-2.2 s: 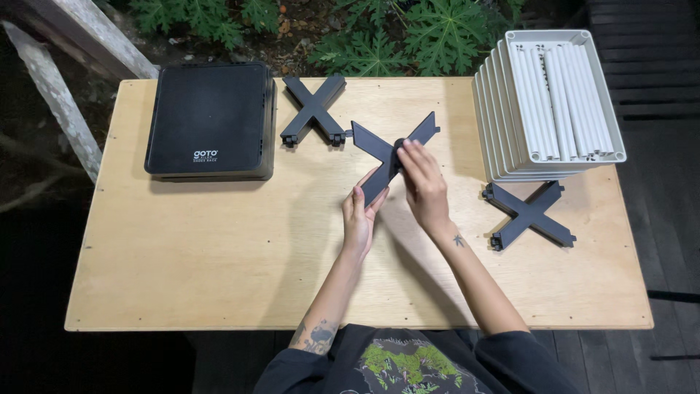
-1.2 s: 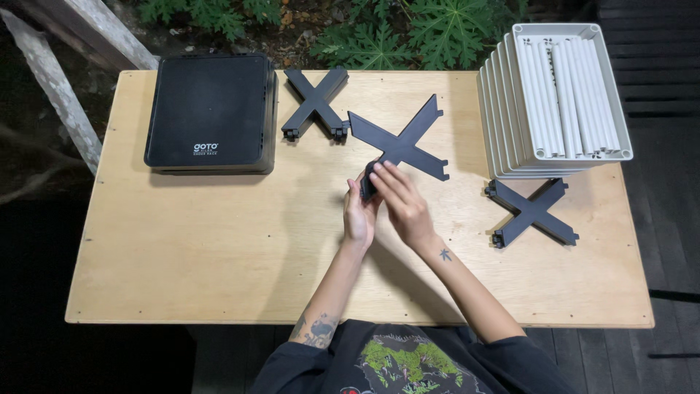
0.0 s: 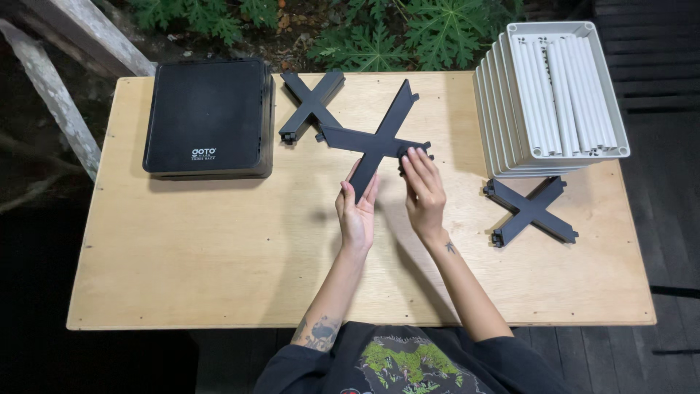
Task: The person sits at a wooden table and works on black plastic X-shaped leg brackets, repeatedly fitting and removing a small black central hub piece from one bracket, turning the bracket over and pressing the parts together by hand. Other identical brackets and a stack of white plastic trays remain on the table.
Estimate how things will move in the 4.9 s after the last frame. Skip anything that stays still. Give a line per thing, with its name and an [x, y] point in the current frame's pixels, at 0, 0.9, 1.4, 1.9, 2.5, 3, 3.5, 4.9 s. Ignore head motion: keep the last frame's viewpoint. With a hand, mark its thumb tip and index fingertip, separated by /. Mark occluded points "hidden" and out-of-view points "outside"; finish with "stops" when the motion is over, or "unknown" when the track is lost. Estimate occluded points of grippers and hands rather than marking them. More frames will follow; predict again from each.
black X-shaped bracket: [378, 144] [396, 164] [401, 167] [393, 167] [404, 179] [403, 179] [398, 176] [396, 151]
small black cloth: [406, 156] [429, 122] [440, 121] [424, 136] [379, 159] [380, 156] [390, 162] [380, 165]
left hand: [341, 182]/[361, 162] [354, 189]/[374, 177] [362, 191]/[379, 179] [343, 185]/[366, 176] [355, 180]/[379, 181] [365, 183]/[380, 182] [357, 182]/[376, 178] [343, 183]/[371, 167]
right hand: [408, 175]/[403, 157] [431, 143]/[423, 122] [442, 141]/[434, 124] [430, 156]/[420, 141] [400, 179]/[380, 164] [396, 176]/[380, 160] [395, 174]/[387, 159] [390, 189]/[378, 170]

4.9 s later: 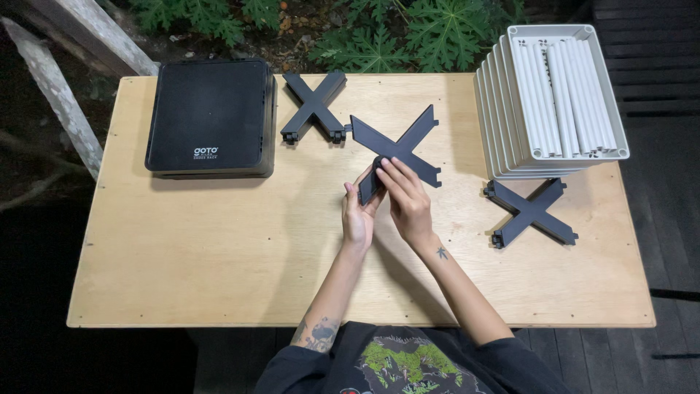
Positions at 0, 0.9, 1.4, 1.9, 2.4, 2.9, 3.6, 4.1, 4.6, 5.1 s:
black X-shaped bracket: [397, 152] [397, 153] [418, 162] [414, 172] [413, 169] [408, 171] [399, 173] [403, 175] [410, 193] [411, 193]
small black cloth: [381, 165] [416, 157] [437, 175] [423, 171] [409, 166] [420, 156] [384, 183] [402, 172] [407, 137] [414, 162]
left hand: [344, 183]/[372, 167] [361, 187]/[378, 168] [381, 193]/[396, 176] [396, 212]/[393, 179] [382, 193]/[393, 179] [367, 193]/[386, 180] [363, 189]/[379, 179] [365, 191]/[381, 182] [378, 201]/[386, 195] [378, 198]/[388, 193]
right hand: [390, 189]/[379, 171] [418, 178]/[415, 159] [438, 163]/[441, 144] [433, 175]/[424, 159] [415, 185]/[409, 167] [432, 174]/[420, 160] [396, 201]/[385, 185] [418, 179]/[411, 166] [415, 147]/[411, 129] [419, 170]/[417, 153]

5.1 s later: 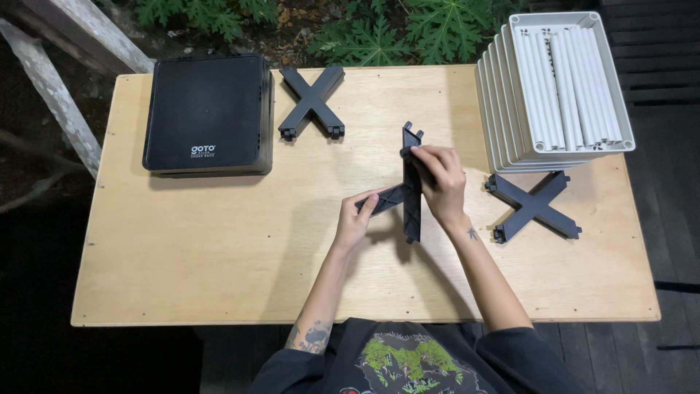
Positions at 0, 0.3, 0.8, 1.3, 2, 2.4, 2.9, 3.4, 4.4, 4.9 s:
black X-shaped bracket: [411, 188] [407, 183] [403, 177] [402, 174] [386, 159] [380, 165] [364, 157] [398, 181] [313, 88] [314, 97]
small black cloth: [413, 156] [415, 152] [412, 159] [413, 174] [398, 197] [400, 203] [402, 223] stops
left hand: [378, 194]/[388, 189] [377, 192]/[386, 185] [376, 188]/[381, 180] [374, 186]/[380, 178] [352, 172]/[364, 167] [346, 176]/[358, 171] [348, 180]/[348, 166] [397, 218]/[397, 198] [312, 115]/[299, 95] [312, 124]/[301, 105]
right hand: [420, 165]/[417, 148] [414, 157]/[415, 138] [407, 161]/[409, 144] [411, 178]/[410, 159] [399, 199]/[393, 186] [397, 203]/[392, 188] [400, 229]/[398, 211] [402, 189]/[394, 191] [327, 123]/[333, 103] [326, 130]/[334, 109]

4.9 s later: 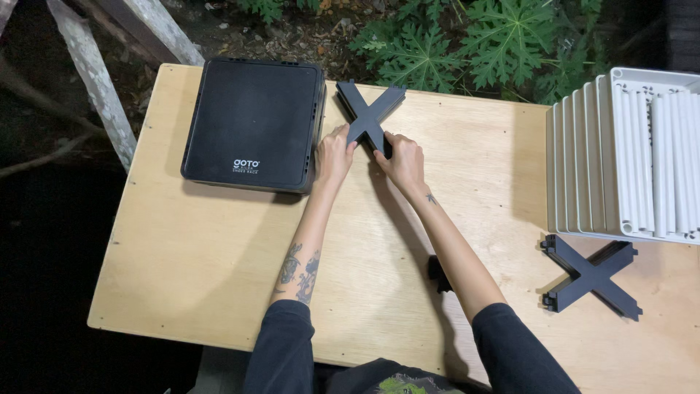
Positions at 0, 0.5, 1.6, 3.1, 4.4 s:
small black cloth: [439, 274] [439, 274] [439, 274] [439, 274] [471, 199]
black X-shaped bracket: [588, 274] [588, 274] [540, 278] [453, 217] [470, 179]
stack of black X-shaped brackets: [587, 277] [587, 277] [534, 279] [439, 226] [439, 226]
left hand: [356, 140]/[348, 118] [439, 197]/[433, 192] [490, 290]/[490, 271] [406, 224]/[404, 224] [412, 193]/[432, 182]
right hand: [371, 151]/[383, 129] [461, 228]/[470, 212] [536, 302]/[552, 288] [456, 240]/[477, 221] [452, 195]/[470, 171]

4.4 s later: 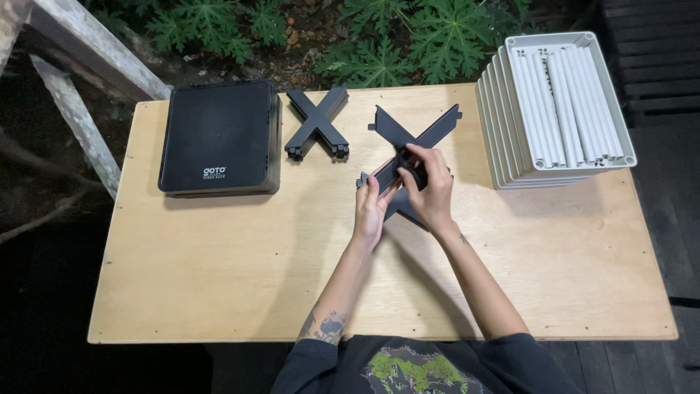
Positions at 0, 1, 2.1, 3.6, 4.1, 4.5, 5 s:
small black cloth: [411, 166] [437, 149] [408, 177] [422, 151] [399, 172] [401, 191] [439, 175]
black X-shaped bracket: [411, 152] [414, 165] [388, 163] [405, 163] [397, 156] [388, 158] [388, 156]
left hand: [370, 177]/[390, 167] [357, 182]/[386, 174] [341, 187]/[363, 177] [362, 187]/[385, 176] [353, 187]/[375, 172] [343, 190]/[366, 173] [381, 197]/[380, 180]
right hand: [401, 170]/[409, 145] [449, 161]/[435, 138] [407, 189]/[403, 169] [428, 163]/[420, 141] [410, 193]/[394, 169] [413, 205]/[394, 182] [441, 175]/[440, 158]

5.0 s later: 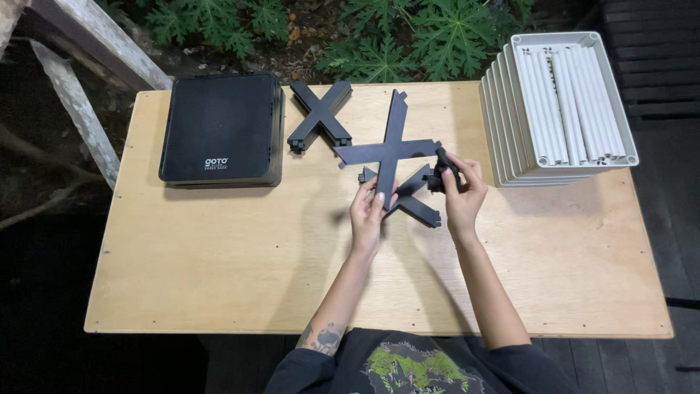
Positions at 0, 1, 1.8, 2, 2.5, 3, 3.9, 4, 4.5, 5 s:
small black cloth: [442, 171] [436, 156] [415, 162] [434, 154] [446, 169] [400, 171] [423, 149] [414, 158] [450, 141] [442, 143]
black X-shaped bracket: [390, 151] [399, 163] [408, 173] [412, 181] [400, 188] [410, 187] [409, 172] [407, 168] [412, 173] [414, 171]
left hand: [382, 192]/[382, 176] [387, 201]/[393, 183] [369, 194]/[390, 187] [375, 200]/[394, 191] [390, 227]/[384, 189] [377, 196]/[389, 198] [374, 196]/[391, 184] stops
right hand: [442, 171]/[443, 154] [434, 159]/[436, 140] [422, 169]/[416, 154] [438, 164]/[431, 149] [441, 163]/[432, 151] [406, 183]/[396, 171] [422, 166]/[419, 143] [419, 176]/[410, 158] [455, 152]/[444, 135] [446, 161]/[436, 148]

